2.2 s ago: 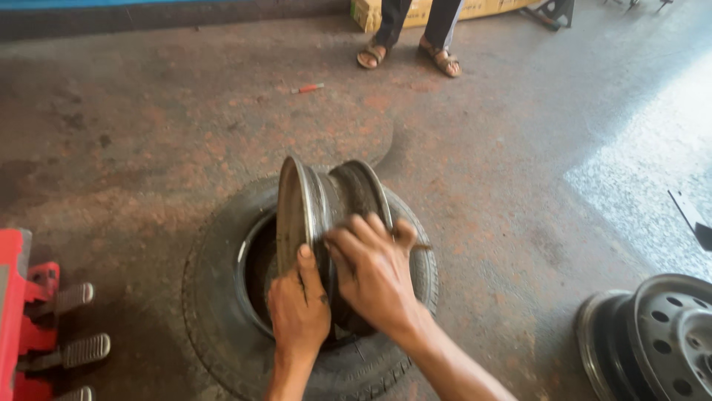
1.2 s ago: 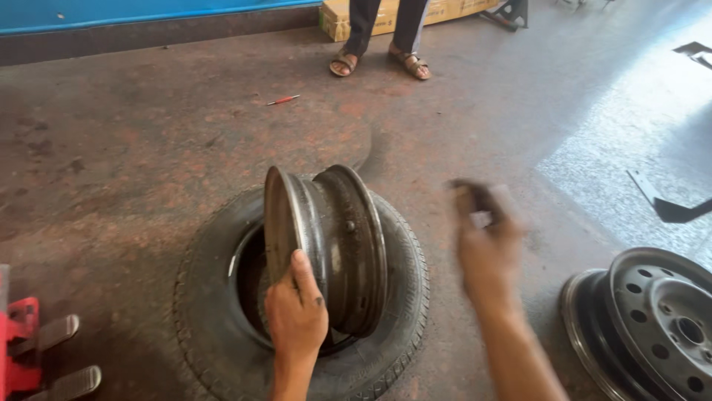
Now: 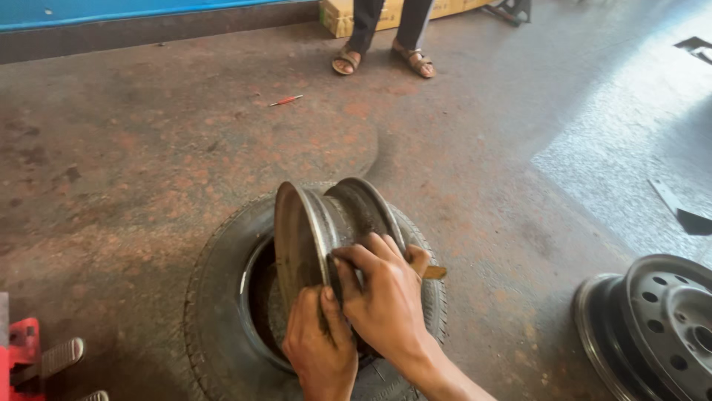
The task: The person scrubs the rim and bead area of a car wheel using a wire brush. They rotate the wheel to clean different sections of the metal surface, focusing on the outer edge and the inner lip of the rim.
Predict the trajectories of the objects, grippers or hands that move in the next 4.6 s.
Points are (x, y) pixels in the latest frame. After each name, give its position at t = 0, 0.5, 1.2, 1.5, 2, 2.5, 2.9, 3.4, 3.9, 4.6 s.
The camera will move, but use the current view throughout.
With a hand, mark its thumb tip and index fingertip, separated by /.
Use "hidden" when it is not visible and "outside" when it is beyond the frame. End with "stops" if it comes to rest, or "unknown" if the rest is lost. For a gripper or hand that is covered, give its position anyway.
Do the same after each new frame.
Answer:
dirty steel wheel rim: (334, 256) (342, 278) (332, 264) (336, 272) (335, 266) (346, 265) (348, 275) (342, 266) (341, 266) (283, 279)
flat metal scraper with brown handle: (398, 267) (374, 207) (372, 247) (386, 232) (370, 202) (397, 289) (402, 309) (398, 294) (386, 271) (419, 264)
left hand: (325, 287)/(327, 291) (322, 297)/(325, 306) (319, 303)/(325, 317) (320, 302)/(333, 313) (317, 303)/(321, 314) (321, 301)/(336, 306) (319, 303)/(335, 307) (316, 317)/(326, 319) (320, 293)/(325, 302) (269, 354)/(251, 362)
right hand: (335, 253)/(336, 247) (324, 220)/(322, 212) (333, 270)/(329, 262) (332, 251)/(334, 250) (314, 214)/(312, 208) (340, 289)/(337, 278) (349, 314)/(343, 299) (335, 285)/(332, 276) (338, 283)/(338, 273) (400, 255)/(395, 249)

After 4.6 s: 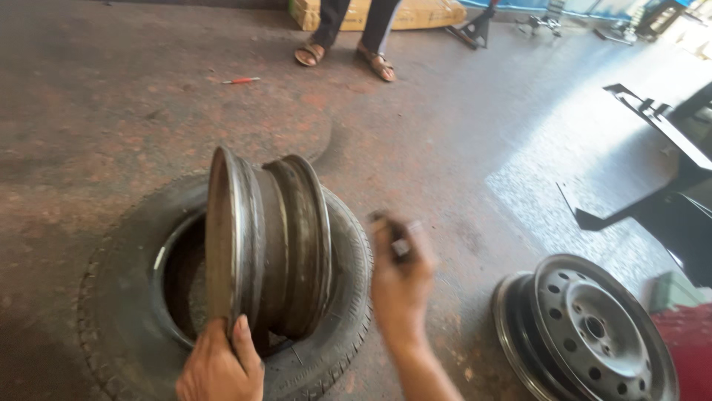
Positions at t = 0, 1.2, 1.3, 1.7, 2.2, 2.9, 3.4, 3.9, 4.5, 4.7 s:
dirty steel wheel rim: (268, 245) (310, 242) (307, 240) (305, 236) (307, 238) (314, 237) (309, 247) (322, 243) (315, 239) (316, 238)
flat metal scraper with brown handle: (395, 236) (357, 184) (365, 208) (362, 198) (351, 184) (357, 247) (353, 201) (344, 165) (363, 250) (353, 230)
left hand: (248, 312)/(232, 320) (291, 256)/(299, 268) (290, 253)/(300, 265) (290, 249)/(297, 262) (285, 255)/(294, 270) (288, 278)/(298, 292) (287, 287)/(293, 296) (295, 297)/(302, 307) (285, 280)/(304, 294) (289, 305)/(300, 321)
right hand: (378, 226)/(374, 220) (302, 193)/(299, 186) (309, 223)/(302, 216) (304, 203)/(302, 203) (296, 191)/(296, 186) (302, 263)/(293, 254) (300, 211)/(290, 208) (290, 177)/(287, 170) (305, 259)/(296, 251) (306, 240)/(297, 232)

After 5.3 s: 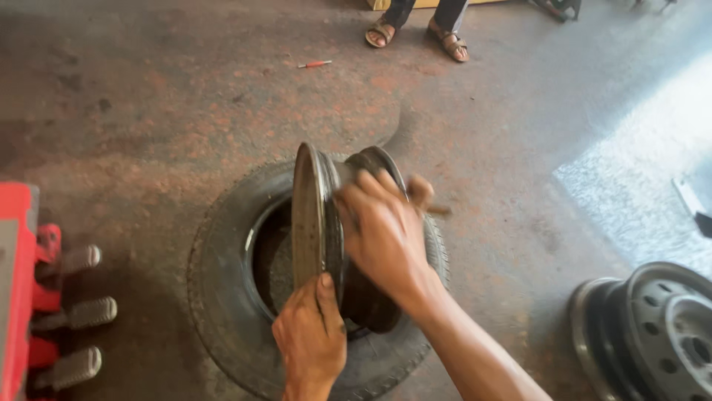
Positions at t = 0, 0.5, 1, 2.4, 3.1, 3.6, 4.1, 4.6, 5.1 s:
dirty steel wheel rim: (345, 236) (351, 218) (352, 249) (346, 235) (342, 230) (335, 239) (339, 236) (347, 226) (348, 225)
flat metal scraper with brown handle: (400, 205) (389, 241) (450, 266) (408, 208) (398, 233) (402, 215) (447, 267) (400, 209) (391, 271)
left hand: (318, 273)/(324, 281) (316, 292)/(322, 301) (333, 262)/(334, 271) (327, 316)/(318, 299) (323, 279)/(321, 298) (314, 290)/(312, 311) (307, 278)/(307, 297) (311, 254)/(319, 268) (308, 257)/(320, 265)
right hand: (347, 223)/(341, 218) (345, 248)/(342, 246) (409, 262)/(403, 246) (348, 205)/(350, 197) (346, 235)/(350, 239) (356, 217)/(349, 217) (398, 258)/(402, 244) (345, 219)/(340, 208) (343, 273)/(340, 254)

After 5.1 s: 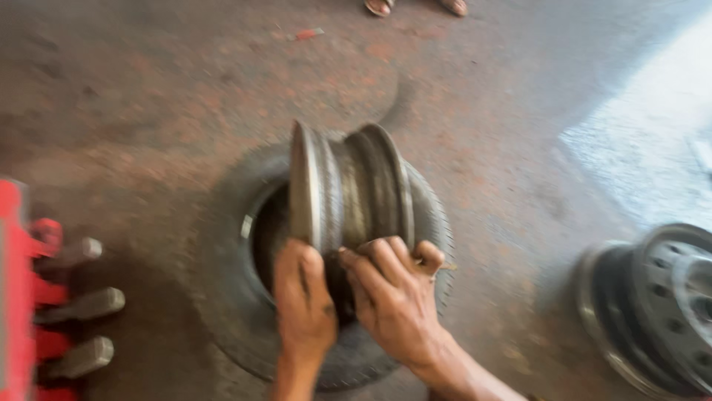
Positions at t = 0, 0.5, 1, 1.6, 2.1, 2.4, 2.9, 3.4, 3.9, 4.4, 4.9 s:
dirty steel wheel rim: (350, 212) (342, 224) (345, 215) (353, 217) (357, 211) (360, 213) (356, 203) (356, 207) (352, 209) (351, 209) (355, 216)
flat metal scraper with brown handle: (400, 260) (398, 273) (360, 254) (320, 206) (320, 191) (319, 184) (383, 236) (425, 226) (399, 231) (391, 171) (396, 212)
left hand: (310, 251)/(324, 256) (403, 331)/(386, 285) (326, 295)/(342, 261) (356, 224)/(365, 201) (359, 199)/(370, 189) (351, 204)/(367, 191) (383, 258)/(376, 247) (343, 209)/(327, 185) (332, 195)/(304, 151) (333, 198)/(305, 161) (333, 161)/(312, 154)
right hand: (349, 266)/(345, 245) (411, 262)/(403, 254) (390, 262)/(391, 241) (385, 220)/(390, 207) (389, 198)/(390, 194) (389, 203)/(391, 195) (405, 262)/(412, 232) (429, 259)/(426, 231) (426, 262)/(397, 213) (418, 203)/(388, 162) (426, 229)/(389, 189)

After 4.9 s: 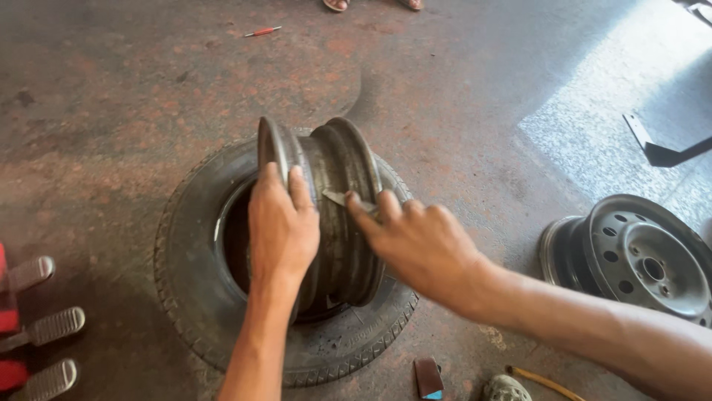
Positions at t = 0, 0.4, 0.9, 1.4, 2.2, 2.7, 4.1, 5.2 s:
flat metal scraper with brown handle: (362, 206) (384, 190) (393, 199) (405, 207) (397, 170) (408, 110) (432, 173) (430, 211)
left hand: (295, 162)/(275, 157) (328, 191)/(320, 199) (341, 184)/(331, 195) (364, 176)/(354, 184) (360, 185)/(348, 193) (355, 181)/(345, 188) (359, 180)/(349, 190) (348, 201)/(336, 229)
right hand: (391, 219)/(353, 184) (414, 219)/(372, 181) (407, 213)/(372, 184) (418, 217)/(387, 183) (398, 180)/(377, 162) (369, 139)/(373, 134) (386, 184)/(393, 188) (377, 211)/(389, 224)

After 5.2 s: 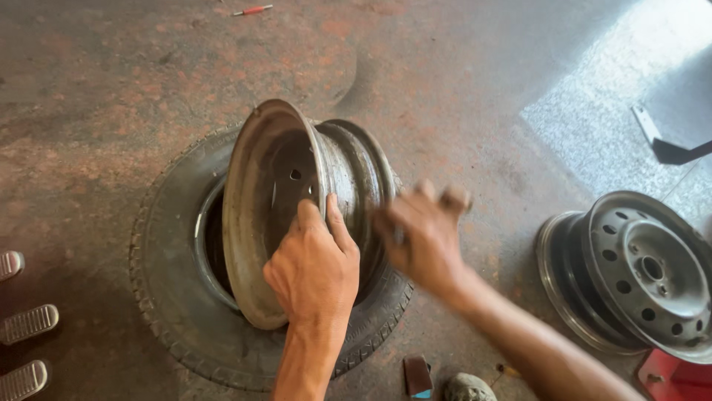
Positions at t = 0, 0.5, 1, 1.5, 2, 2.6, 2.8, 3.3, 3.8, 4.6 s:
dirty steel wheel rim: (308, 212) (304, 187) (325, 192) (298, 208) (324, 202) (314, 207) (313, 202) (303, 201) (305, 222) (310, 206)
flat metal scraper with brown handle: (423, 208) (422, 143) (434, 174) (429, 223) (425, 134) (413, 161) (424, 198) (420, 191) (420, 184) (344, 221)
left hand: (333, 197)/(321, 226) (347, 195)/(329, 224) (347, 167)/(331, 203) (365, 181)/(348, 210) (314, 156)/(305, 192) (318, 162)/(311, 195) (316, 155)/(311, 190) (323, 159)/(316, 191) (314, 172)/(309, 199) (295, 154)/(312, 176)
right hand: (366, 207)/(378, 221) (380, 157)/(379, 152) (384, 190)/(383, 187) (386, 234)/(385, 229) (385, 143)/(384, 135) (360, 173)/(358, 164) (363, 197)/(360, 192) (366, 213)/(363, 201) (372, 191)/(370, 185) (352, 260)/(355, 203)

